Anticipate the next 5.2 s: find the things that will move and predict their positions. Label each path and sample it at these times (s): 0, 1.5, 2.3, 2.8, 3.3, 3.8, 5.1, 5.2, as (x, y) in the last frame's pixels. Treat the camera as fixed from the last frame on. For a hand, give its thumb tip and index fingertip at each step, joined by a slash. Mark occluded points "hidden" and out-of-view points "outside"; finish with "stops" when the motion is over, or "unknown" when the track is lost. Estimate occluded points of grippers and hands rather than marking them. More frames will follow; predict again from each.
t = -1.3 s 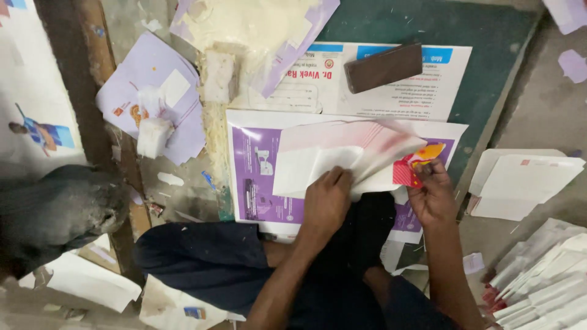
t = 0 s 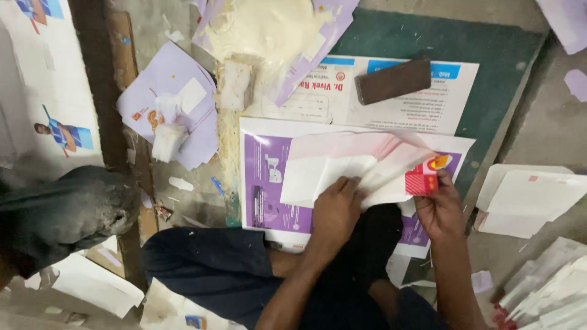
stack of white envelope blanks with red and orange print: (362, 168) (360, 167) (366, 164) (364, 163) (371, 170) (381, 167) (384, 172) (383, 174)
left hand: (370, 191)/(365, 174) (406, 203)/(403, 179) (385, 200)/(379, 178) (376, 196)/(372, 180) (382, 199)/(379, 176) (370, 197)/(365, 177) (343, 211)/(337, 206) (330, 196)/(320, 188)
right hand: (428, 182)/(432, 167) (446, 172)/(436, 162) (437, 182)/(441, 168) (441, 176)/(442, 165) (452, 176)/(440, 164) (383, 188)/(394, 160) (356, 197)/(362, 166) (338, 193)/(334, 168)

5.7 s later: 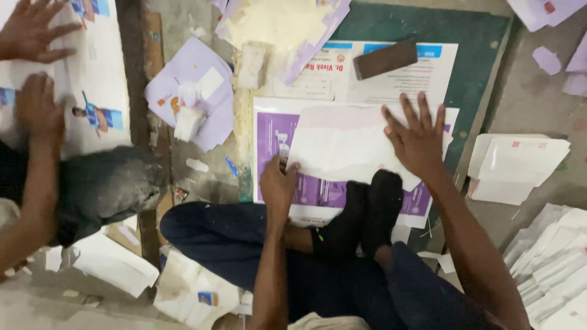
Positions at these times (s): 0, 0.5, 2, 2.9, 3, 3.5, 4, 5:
stack of white envelope blanks with red and orange print: (360, 145) (382, 171) (400, 187) (389, 181) (390, 181) (383, 167) (389, 163) (380, 164)
left hand: (299, 166)/(289, 166) (348, 178)/(353, 162) (358, 156)/(390, 152) (343, 134)/(350, 163) (340, 141)/(347, 170) (343, 149)/(345, 174) (355, 176)/(351, 170) (343, 142)/(338, 135)
right hand: (385, 133)/(382, 113) (411, 174)/(408, 155) (405, 184)/(419, 172) (375, 194)/(385, 175) (373, 192)/(384, 171) (374, 182)/(385, 156) (400, 157)/(396, 152) (400, 156)/(411, 144)

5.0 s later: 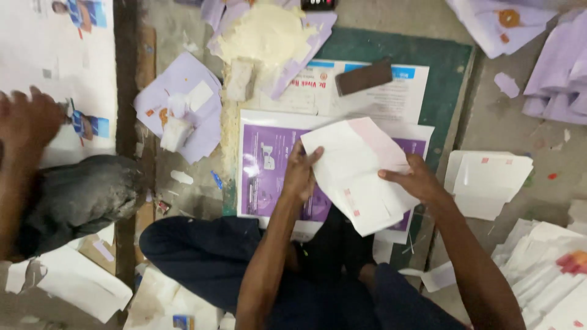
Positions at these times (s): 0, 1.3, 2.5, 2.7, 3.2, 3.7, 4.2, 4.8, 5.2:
stack of white envelope blanks with red and orange print: (361, 174) (376, 175) (377, 191) (380, 194) (373, 186) (364, 177) (340, 190) (368, 171) (351, 178)
smartphone with lit screen: (318, 5) (318, 5) outside (220, 23) (163, 4) (174, 20) stops
left hand: (327, 151)/(323, 145) (354, 190)/(354, 149) outside (249, 40)/(192, 9) (180, 31)/(136, 0) (306, 193)/(285, 136) (332, 189)/(320, 153) (336, 191)/(331, 174) (328, 186)/(328, 171)
right hand: (379, 168)/(390, 159) (382, 181)/(391, 174) (394, 206)/(395, 186) (401, 204)/(397, 187) unknown

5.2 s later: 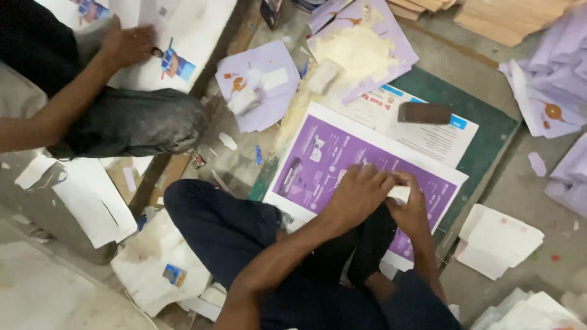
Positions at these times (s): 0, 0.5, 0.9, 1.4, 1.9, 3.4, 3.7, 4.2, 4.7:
stack of white envelope blanks with red and orange print: (396, 192) (379, 190) (368, 180) (376, 189) (376, 179) (360, 173) (397, 197) (396, 184) (411, 177)
dark brown rectangular block: (425, 114) (425, 114) (425, 114) (425, 114) (425, 114) (425, 114) (425, 114) (462, 97) (425, 127)
left hand: (376, 192)/(381, 179) (348, 186)/(351, 170) (347, 179)/(343, 164) (350, 186)/(354, 170) (355, 182)/(358, 169) (403, 180)/(418, 158) (414, 163)/(414, 161) (468, 102)/(473, 91) (432, 142)/(438, 125)
right hand: (382, 199)/(402, 172) (374, 192)/(387, 185) (365, 188)/(380, 171) (369, 191)/(384, 188) (376, 185)/(406, 162) (358, 189)/(361, 159) (355, 190)/(361, 173) (369, 203)/(365, 180) (375, 192)/(374, 179)

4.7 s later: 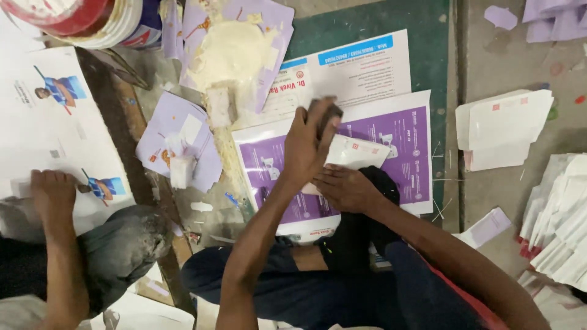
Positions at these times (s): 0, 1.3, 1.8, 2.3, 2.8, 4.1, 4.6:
stack of white envelope blanks with red and orange print: (350, 158) (313, 163) (292, 163) (297, 170) (293, 169) (255, 181) (249, 181)
dark brown rectangular block: (324, 116) (311, 89) stops
left hand: (339, 125)/(337, 104) (305, 182)/(302, 183) (290, 183)/(250, 168) (284, 181)/(281, 182) (286, 182)/(285, 189) (271, 189)/(270, 193) (278, 194)/(277, 196)
right hand: (323, 193)/(316, 181) (310, 188)/(330, 137) (289, 202)/(280, 164) (293, 189)/(295, 167) (294, 186)/(294, 163) (284, 185)/(268, 161) (283, 182)/(268, 155)

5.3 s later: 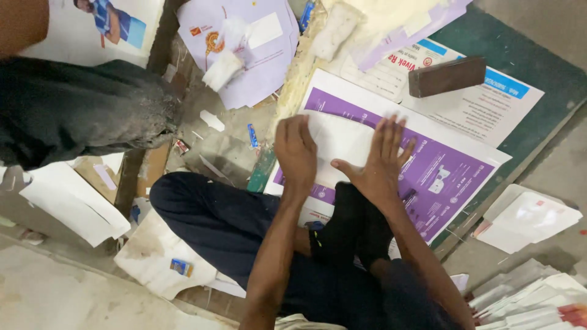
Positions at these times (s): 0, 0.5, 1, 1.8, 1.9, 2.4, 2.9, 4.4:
stack of white envelope blanks with red and orange print: (338, 147) (335, 152) (390, 159) (362, 151) (363, 158) (351, 158) (350, 151) (363, 143)
glue-soaked rectangular sponge: (337, 31) (337, 31) (376, 27) (345, 54) (354, 127) (313, 136) (352, 154) (349, 137)
left hand: (314, 123)/(312, 119) (334, 160)/(338, 148) (370, 68)/(368, 41) (351, 87)/(355, 66) (351, 139)/(362, 117) (338, 157)/(349, 131) (352, 170)/(366, 147) (343, 160)/(357, 136)
right hand: (333, 166)/(385, 122) (342, 168)/(395, 131) (326, 149)/(337, 117) (375, 160)/(378, 151) (368, 164)/(383, 145) (348, 174)/(389, 133) (353, 168)/(406, 128) (350, 166)/(410, 128)

